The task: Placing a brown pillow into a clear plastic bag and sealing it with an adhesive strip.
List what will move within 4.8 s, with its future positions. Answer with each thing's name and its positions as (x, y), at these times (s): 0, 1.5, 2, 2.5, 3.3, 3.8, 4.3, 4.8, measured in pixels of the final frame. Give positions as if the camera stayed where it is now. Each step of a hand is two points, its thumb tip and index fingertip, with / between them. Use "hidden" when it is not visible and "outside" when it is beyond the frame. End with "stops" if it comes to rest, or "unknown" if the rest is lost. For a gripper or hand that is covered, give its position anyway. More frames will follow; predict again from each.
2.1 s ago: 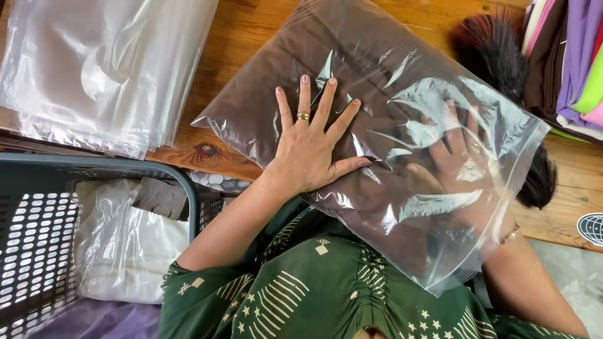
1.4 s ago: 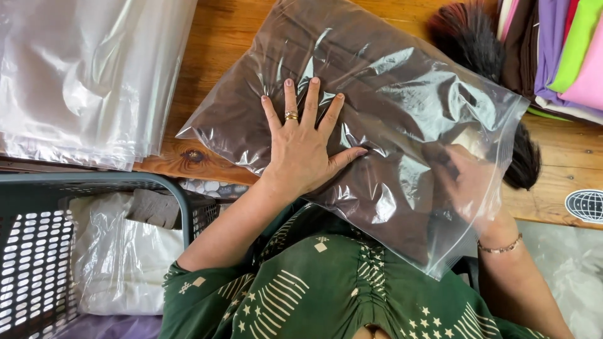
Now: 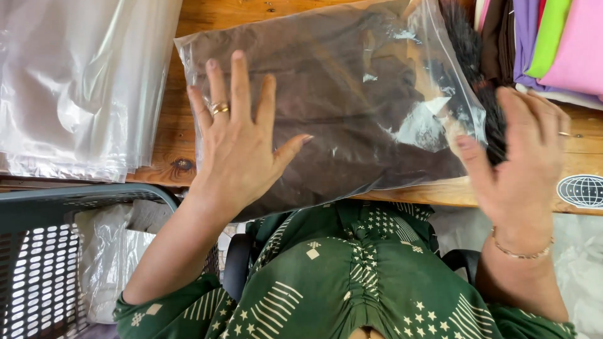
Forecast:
clear plastic zip bag: (330, 105) (317, 96) (318, 106) (314, 95) (311, 95) (311, 95) (311, 94) (321, 92)
brown pillow: (311, 108) (302, 99) (308, 109) (302, 99) (299, 99) (300, 99) (301, 97) (309, 96)
left hand: (311, 137)/(272, 76) (351, 108)/(338, 63) (352, 30)/outside (345, 42)/(321, 9) (344, 39)/(321, 12) (343, 39)/(320, 11) (337, 41)/(321, 15) (339, 40)/(321, 12)
right hand: (458, 139)/(494, 97) (356, 117)/(370, 75) (354, 44)/outside (346, 43)/(360, 4) (347, 43)/(358, 7) (347, 41)/(360, 5) (352, 32)/(367, 2) (333, 128)/(341, 83)

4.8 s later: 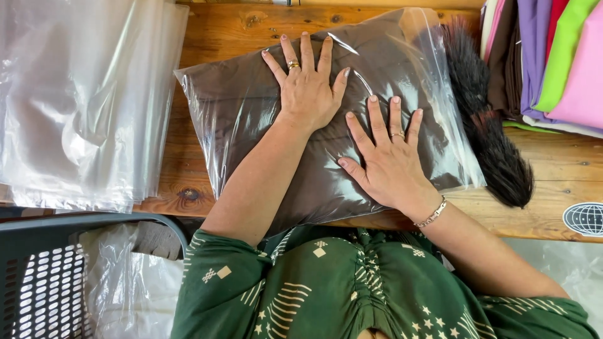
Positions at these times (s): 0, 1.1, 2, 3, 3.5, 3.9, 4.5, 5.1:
clear plastic zip bag: (328, 121) (333, 123) (324, 129) (333, 136) stops
brown pillow: (316, 124) (323, 129) (319, 130) (325, 136) stops
left hand: (345, 69)/(326, 38) (345, 164)/(309, 115) (345, 176)/(312, 127) (329, 93)/(293, 49) (330, 92)/(296, 53) (329, 89)/(295, 51) (330, 89)/(295, 52) (317, 113)/(285, 63)
right hand: (341, 159)/(349, 113) (342, 157)/(349, 111) (430, 145)/(451, 157) (356, 98)/(378, 54) (354, 96)/(376, 53) (354, 94)/(373, 56) (327, 187)/(332, 135) (329, 184)/(333, 136)

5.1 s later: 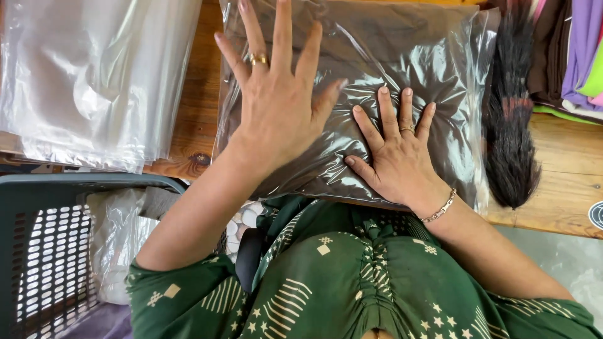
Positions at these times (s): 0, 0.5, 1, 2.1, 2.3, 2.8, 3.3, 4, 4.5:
clear plastic zip bag: (356, 104) (352, 105) (352, 108) (356, 108) (357, 105) (351, 107) (352, 107) (346, 122) (342, 115)
brown pillow: (347, 104) (341, 106) (342, 109) (346, 108) (347, 106) (341, 107) (337, 107) (333, 121) (332, 114)
left hand: (342, 78)/(313, 19) (321, 138)/(285, 88) (312, 132)/(277, 80) (416, 149)/(413, 123) (410, 141)/(409, 135) (421, 152)/(427, 140) (424, 169)/(425, 110) (422, 180)/(416, 118) (467, 109)/(462, 44)
right hand: (346, 158)/(355, 107) (354, 169)/(367, 111) (406, 155)/(425, 108) (493, 118)/(486, 111) (506, 108)/(486, 112) (435, 135)/(427, 126) (448, 109)/(464, 69) (450, 90)/(450, 73) (440, 69)/(437, 43)

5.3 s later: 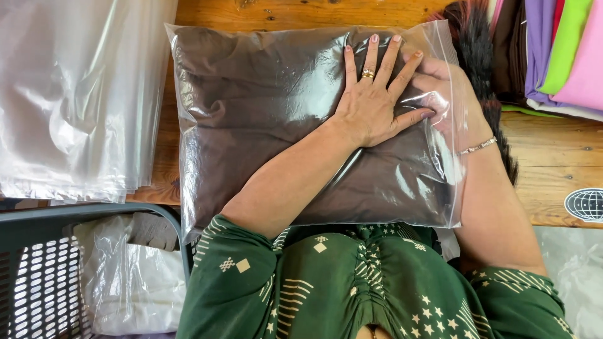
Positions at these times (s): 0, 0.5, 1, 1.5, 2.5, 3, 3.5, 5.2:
clear plastic zip bag: (316, 127) (316, 125) (316, 125) (315, 126) (310, 124) (309, 125) (310, 123) (298, 113)
brown pillow: (303, 127) (302, 126) (301, 126) (301, 127) (295, 125) (294, 126) (295, 126) (286, 114)
right hand: (412, 78)/(403, 57) (478, 133)/(443, 138) (440, 173)/(435, 158) (443, 168)/(439, 169) (402, 203)/(409, 191) (415, 222)/(421, 198) (409, 208)/(407, 196) (413, 162)/(411, 158)

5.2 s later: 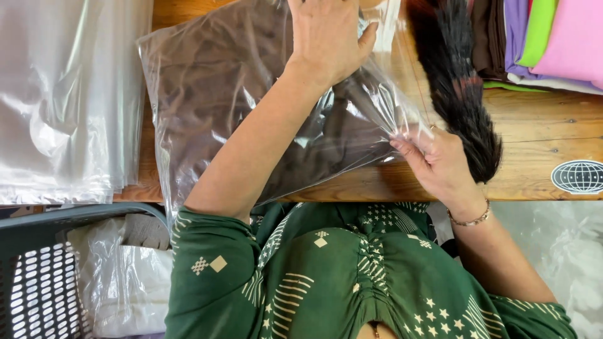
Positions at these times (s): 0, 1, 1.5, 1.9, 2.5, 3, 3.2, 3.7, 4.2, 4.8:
clear plastic zip bag: (278, 102) (284, 104) (283, 103) (283, 103) (282, 104) (282, 103) (282, 103) (282, 105) (285, 108) (293, 109)
brown pillow: (266, 104) (272, 105) (271, 105) (272, 105) (272, 106) (271, 105) (271, 105) (268, 107) (271, 110) (279, 111)
right hand: (396, 144)/(394, 140) (396, 158)/(404, 160) (402, 158)/(399, 140) (393, 133)/(387, 113) (399, 132)/(397, 133) (380, 145)/(385, 147) (388, 151)/(410, 164) (415, 155)/(428, 142) (428, 161)/(431, 178) (430, 173)/(436, 176)

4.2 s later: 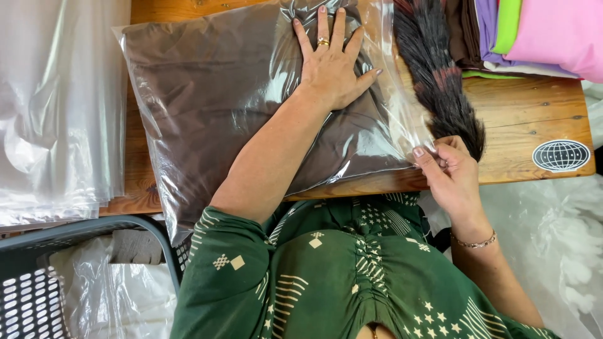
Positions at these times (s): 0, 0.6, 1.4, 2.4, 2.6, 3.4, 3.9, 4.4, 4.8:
clear plastic zip bag: (271, 108) (280, 108) (280, 103) (258, 86) (253, 94) stops
brown pillow: (258, 111) (266, 110) (265, 107) (248, 92) (244, 101) (247, 101) (245, 99) stops
left hand: (380, 68)/(360, 27) (387, 43)/(369, 10) outside unknown
right hand: (415, 151)/(420, 167) (419, 162)/(424, 164) (421, 166)/(426, 160) (419, 99)/(412, 79) (415, 96)/(411, 74) (417, 93)/(418, 74) (415, 92)/(426, 69) (403, 78)/(407, 67) (388, 66)/(394, 79)

